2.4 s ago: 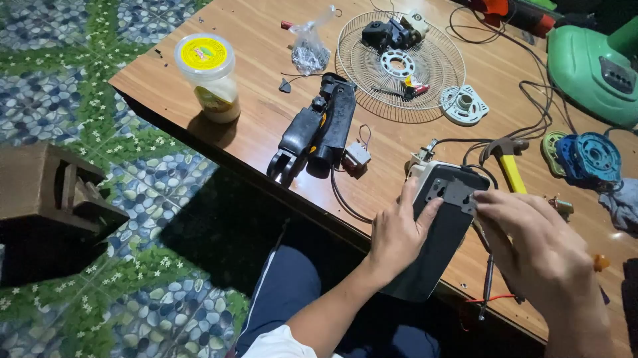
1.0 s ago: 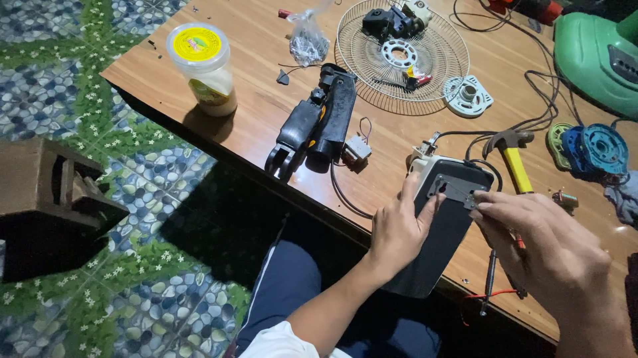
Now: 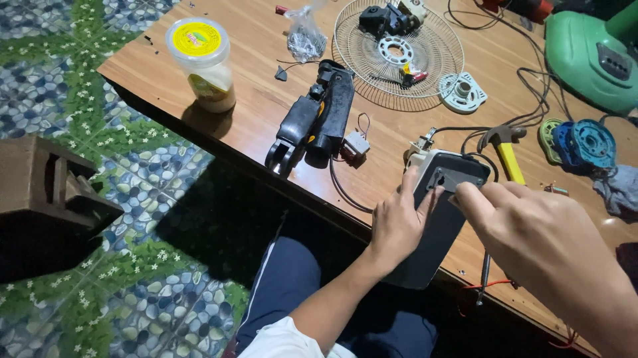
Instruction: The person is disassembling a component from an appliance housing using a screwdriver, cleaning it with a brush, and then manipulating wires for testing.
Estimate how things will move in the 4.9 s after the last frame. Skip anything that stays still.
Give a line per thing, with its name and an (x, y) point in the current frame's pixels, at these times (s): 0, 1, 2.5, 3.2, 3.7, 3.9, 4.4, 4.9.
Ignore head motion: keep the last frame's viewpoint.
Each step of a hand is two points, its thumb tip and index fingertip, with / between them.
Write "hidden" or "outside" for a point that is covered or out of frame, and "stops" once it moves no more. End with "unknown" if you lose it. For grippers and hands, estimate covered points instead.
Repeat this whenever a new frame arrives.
right hand: (494, 212)/(485, 211) (471, 202)/(474, 176) (478, 192)/(487, 182) (477, 191)/(492, 185) (475, 192)/(492, 186) (481, 190)/(492, 186) (479, 191)/(494, 196) (469, 193)/(488, 197)

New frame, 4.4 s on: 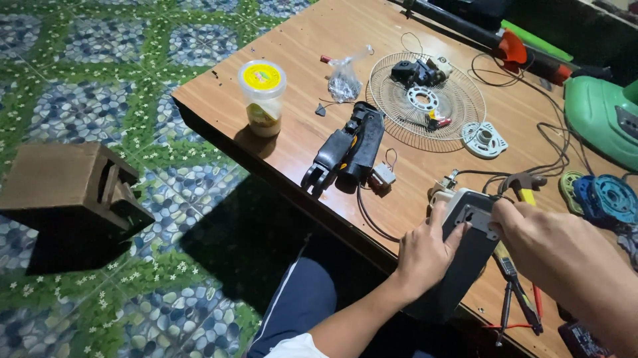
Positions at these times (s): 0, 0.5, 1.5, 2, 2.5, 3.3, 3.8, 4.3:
right hand: (498, 227)/(513, 232) (489, 227)/(507, 232) (501, 231)/(511, 237) (486, 236)/(505, 239) (495, 238)/(508, 241) (494, 243)/(501, 231) (497, 246)/(502, 236) (514, 245)/(517, 226)

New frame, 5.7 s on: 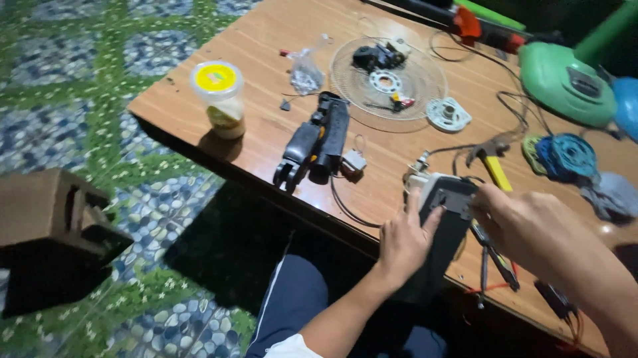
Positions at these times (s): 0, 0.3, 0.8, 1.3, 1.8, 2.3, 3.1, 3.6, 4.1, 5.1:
black and cream fan base housing: (435, 237) (436, 238) (436, 238) (436, 239) (435, 238) (436, 237) (435, 235) (437, 236) (437, 238) (421, 243)
clear-handled screwdriver: hidden (499, 218) (483, 236) (478, 220) (476, 214) (468, 210) (465, 207) hidden hidden (494, 220)
left hand: (441, 210)/(416, 185) (440, 212)/(416, 188) (440, 213)/(417, 189) (437, 212)/(417, 191) (436, 212)/(416, 190) (436, 212)/(417, 190) (435, 211)/(415, 191) (437, 212)/(418, 192) (440, 213)/(419, 192) (448, 243)/(406, 203)
right hand: (479, 217)/(486, 209) (508, 243)/(508, 217) (485, 248)/(496, 239) (476, 234)/(481, 222) (478, 228)/(484, 216) (481, 235)/(478, 215) (473, 226)/(481, 219) (473, 225)/(488, 225) (477, 221)/(488, 220) (493, 224)/(490, 216)

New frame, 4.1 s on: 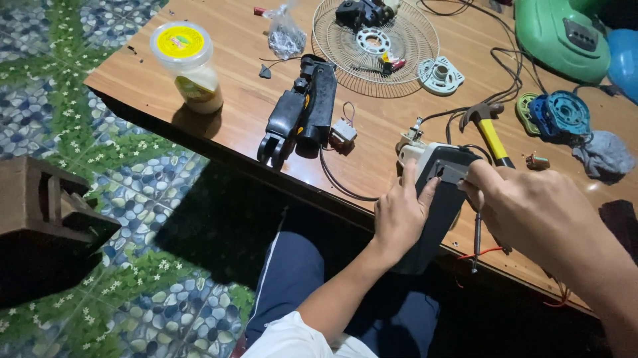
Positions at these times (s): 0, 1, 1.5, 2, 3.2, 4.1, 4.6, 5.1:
black and cream fan base housing: (433, 207) (417, 213) (429, 216) (430, 213) stops
clear-handled screwdriver: hidden (490, 185) (485, 188) (480, 192) (460, 212) (456, 206) (536, 236) (491, 226)
left hand: (436, 181)/(414, 161) (445, 212)/(401, 172) (460, 218)/(411, 171) (458, 211)/(411, 164) (447, 207)/(420, 162) (437, 206)/(419, 162) (463, 204)/(416, 159) (460, 204)/(417, 160)
right hand: (476, 188)/(487, 186) (489, 189)/(486, 182) (451, 174)/(456, 177) (485, 197)/(474, 180) (447, 178)/(451, 184) (441, 185)/(439, 179) (527, 220)/(528, 208) (475, 223)/(519, 221)

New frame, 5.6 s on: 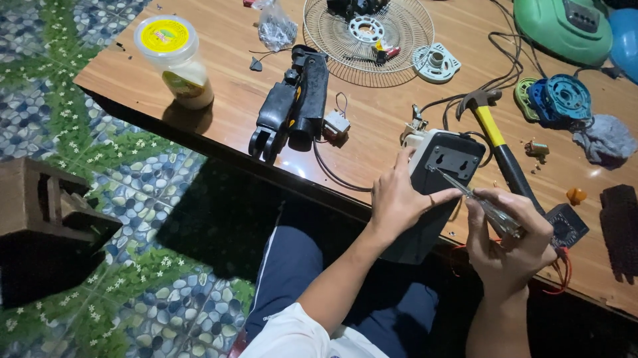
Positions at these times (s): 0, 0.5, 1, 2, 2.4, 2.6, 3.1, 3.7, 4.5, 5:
clear-handled screwdriver: (482, 205) (481, 204) (482, 199) (466, 183) (470, 191) (464, 188) (466, 186) (468, 188) (465, 183) (473, 192)
right hand: (468, 201)/(504, 198) (470, 202)/(504, 201) (474, 192)/(501, 199) (457, 192)/(482, 193) (462, 204)/(481, 196) (468, 206)/(493, 212) (461, 200)/(488, 201) (464, 209)/(496, 208) (474, 202)/(470, 185) (485, 208)/(488, 202)

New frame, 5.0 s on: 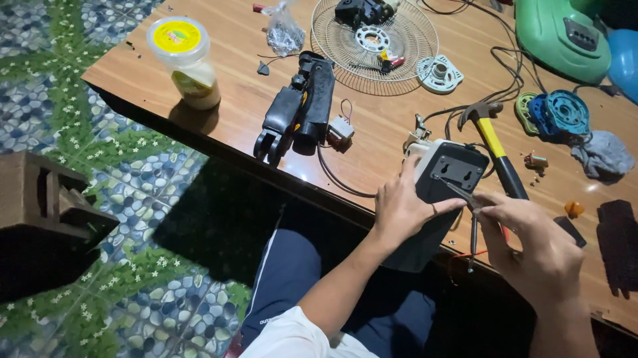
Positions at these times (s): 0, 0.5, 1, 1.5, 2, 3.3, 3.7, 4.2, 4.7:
clear-handled screwdriver: (473, 202) (472, 201) (471, 203) (473, 204) (473, 204) (465, 201) (465, 202) (464, 194) (460, 188)
right hand: (484, 218)/(487, 212) (478, 215)/(485, 207) (473, 215)/(484, 206) (476, 215)/(489, 206) (474, 214)/(486, 206) (467, 221)/(482, 214) (470, 219)/(500, 233) (469, 221)/(473, 194) (480, 221)/(466, 197)

